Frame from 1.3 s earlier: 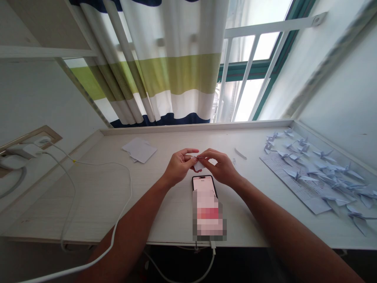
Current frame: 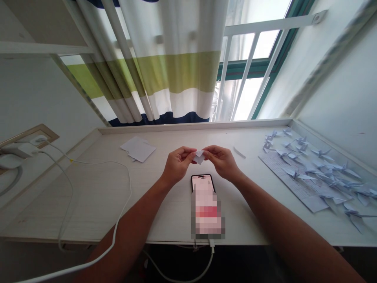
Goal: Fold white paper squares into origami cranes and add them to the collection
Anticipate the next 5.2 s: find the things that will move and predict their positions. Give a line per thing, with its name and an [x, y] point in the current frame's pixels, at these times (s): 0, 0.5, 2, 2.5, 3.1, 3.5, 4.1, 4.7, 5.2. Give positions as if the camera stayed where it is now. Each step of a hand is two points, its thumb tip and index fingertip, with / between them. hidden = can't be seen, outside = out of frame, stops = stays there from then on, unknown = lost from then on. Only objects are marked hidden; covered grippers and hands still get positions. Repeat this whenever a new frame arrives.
left hand: [199, 153]/[198, 151] [200, 154]/[198, 153] [200, 156]/[199, 155] [197, 154]/[195, 150] [198, 154]/[199, 148] [200, 158]/[200, 149] [200, 155]/[201, 155] [199, 155]/[199, 156] [199, 157]/[200, 159]
right hand: [203, 152]/[201, 153] [201, 152]/[200, 154] [202, 153]/[201, 153] [198, 162]/[195, 160] [201, 159]/[197, 160] [200, 157]/[199, 158] [199, 154]/[200, 153] [199, 154]/[198, 156] [202, 155]/[198, 155]

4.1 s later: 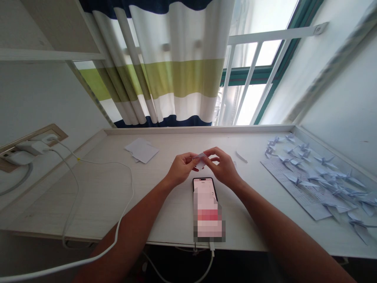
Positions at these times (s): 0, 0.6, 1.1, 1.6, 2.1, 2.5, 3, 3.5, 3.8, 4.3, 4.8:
left hand: [202, 158]/[203, 159] [201, 158]/[201, 159] [201, 160]/[202, 162] [200, 159]/[199, 159] [200, 158]/[198, 159] [200, 160]/[197, 158] [202, 161]/[200, 160] [200, 162]/[200, 159] [198, 159]/[198, 160] [198, 162]/[197, 163] [193, 161]/[195, 157]
right hand: [202, 157]/[202, 156] [201, 157]/[200, 159] [204, 158]/[200, 158] [202, 158]/[202, 161] [202, 160]/[200, 159] [200, 159]/[199, 162] [200, 161]/[199, 163] [202, 161]/[200, 161] [200, 162]/[196, 160] [203, 165]/[196, 164] [202, 171]/[196, 168]

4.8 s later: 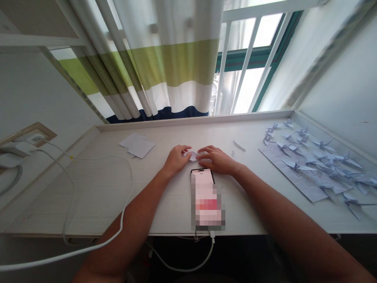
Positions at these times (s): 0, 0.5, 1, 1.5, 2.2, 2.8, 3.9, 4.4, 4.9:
left hand: [191, 153]/[192, 149] [191, 157]/[191, 158] [191, 158]/[190, 158] [189, 160]/[190, 161] [195, 160]/[193, 162] [193, 157]/[191, 157] [191, 157]/[193, 156] [195, 162]/[193, 160] [190, 159]/[190, 157]
right hand: [200, 163]/[194, 160] [202, 158]/[199, 158] [201, 157]/[199, 158] [201, 158]/[200, 160] [201, 159]/[200, 160] [200, 159]/[201, 162] [201, 155]/[199, 155] [200, 157]/[197, 158] [200, 157]/[198, 159]

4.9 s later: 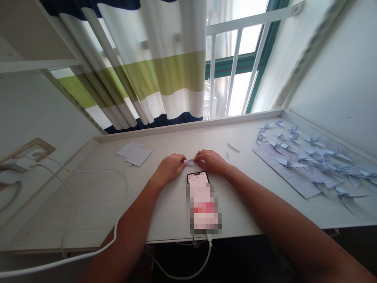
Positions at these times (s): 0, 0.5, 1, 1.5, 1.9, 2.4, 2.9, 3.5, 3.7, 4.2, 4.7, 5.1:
folded white origami paper: [190, 163] [190, 163] [190, 159] [191, 154] stops
left hand: [185, 163]/[186, 162] [184, 163]/[185, 164] [186, 159]/[184, 159] [188, 157]/[188, 153] [185, 153]/[187, 152] [187, 152]/[186, 150] [187, 152]/[186, 153] [187, 152]/[186, 153] [189, 158]/[188, 154] [189, 156]/[188, 154] [188, 155]/[187, 154] [191, 155]/[190, 157]
right hand: [196, 161]/[194, 163] [196, 161]/[192, 159] [195, 155]/[194, 156] [195, 153]/[193, 155] [194, 153]/[192, 155] [195, 152]/[192, 155] [195, 153]/[193, 156] [195, 152]/[195, 155] [195, 151]/[195, 154] [198, 147]/[195, 147] [195, 152]/[194, 148] [195, 153]/[194, 151]

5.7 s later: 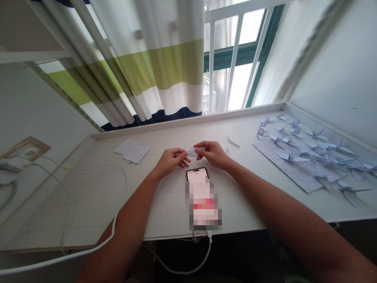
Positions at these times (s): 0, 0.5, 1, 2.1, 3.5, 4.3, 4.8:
left hand: [190, 151]/[189, 155] [194, 154]/[190, 160] [196, 156]/[194, 157] [188, 149]/[188, 153] [188, 151]/[186, 148] [183, 147]/[182, 149] [190, 150]/[191, 153]

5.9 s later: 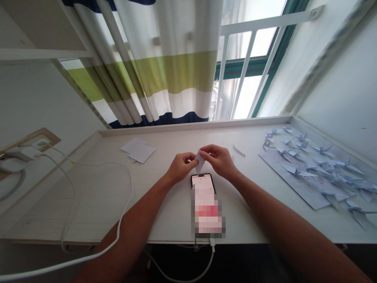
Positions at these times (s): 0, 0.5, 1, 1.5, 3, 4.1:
folded white origami paper: [199, 160] [196, 162] [195, 162] [196, 160] [193, 163] [191, 166]
left hand: [199, 161]/[201, 161] [197, 162]/[198, 163] [194, 162]/[193, 165] [198, 159]/[194, 161] [195, 162]/[192, 164] [195, 165]/[193, 165]
right hand: [199, 153]/[199, 151] [202, 150]/[200, 156] [200, 154]/[200, 155] [204, 147]/[204, 154] [201, 156]/[198, 151] [199, 161]/[197, 162]

